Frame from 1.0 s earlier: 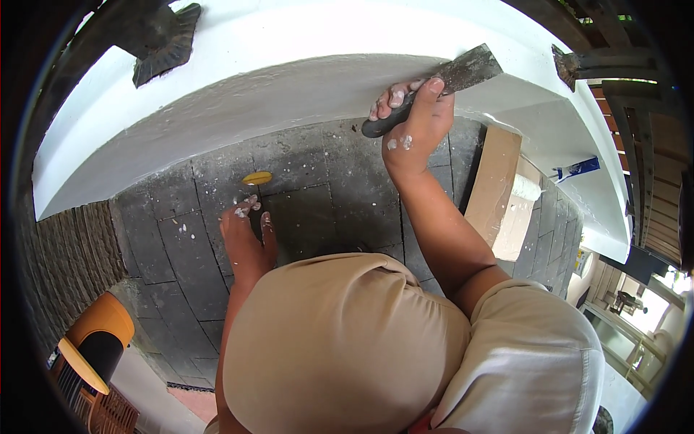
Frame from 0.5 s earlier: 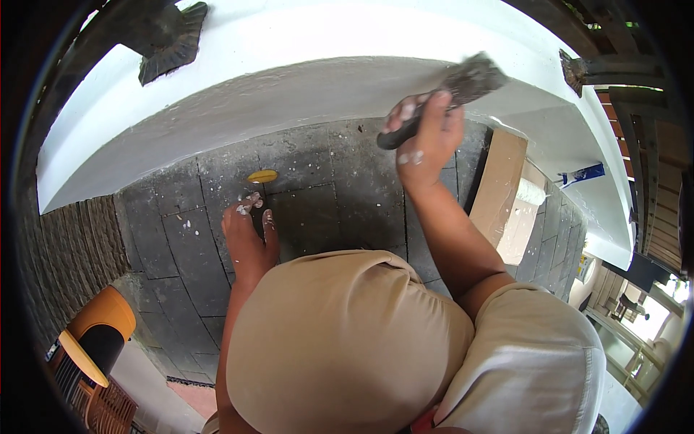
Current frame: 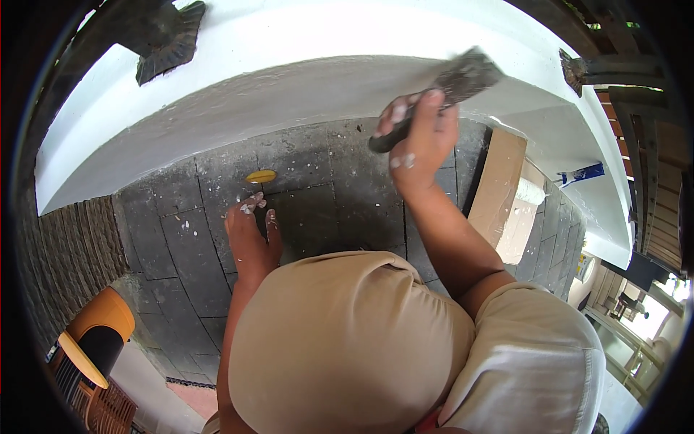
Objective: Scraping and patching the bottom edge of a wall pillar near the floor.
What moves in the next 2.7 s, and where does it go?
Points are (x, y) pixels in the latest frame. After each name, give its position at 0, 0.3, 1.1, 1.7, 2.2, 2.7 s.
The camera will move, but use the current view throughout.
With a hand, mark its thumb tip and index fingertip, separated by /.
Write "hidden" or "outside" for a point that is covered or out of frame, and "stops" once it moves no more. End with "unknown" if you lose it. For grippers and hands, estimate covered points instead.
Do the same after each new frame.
metal putty knife with dark handle: (439, 93) (422, 90) (422, 86) (391, 99) (378, 98) (377, 90)
right hand: (435, 90)/(418, 99) (413, 89)/(400, 101) (410, 85)/(400, 93) (369, 104)/(366, 109) (346, 108)/(347, 112) (354, 95)/(354, 97)

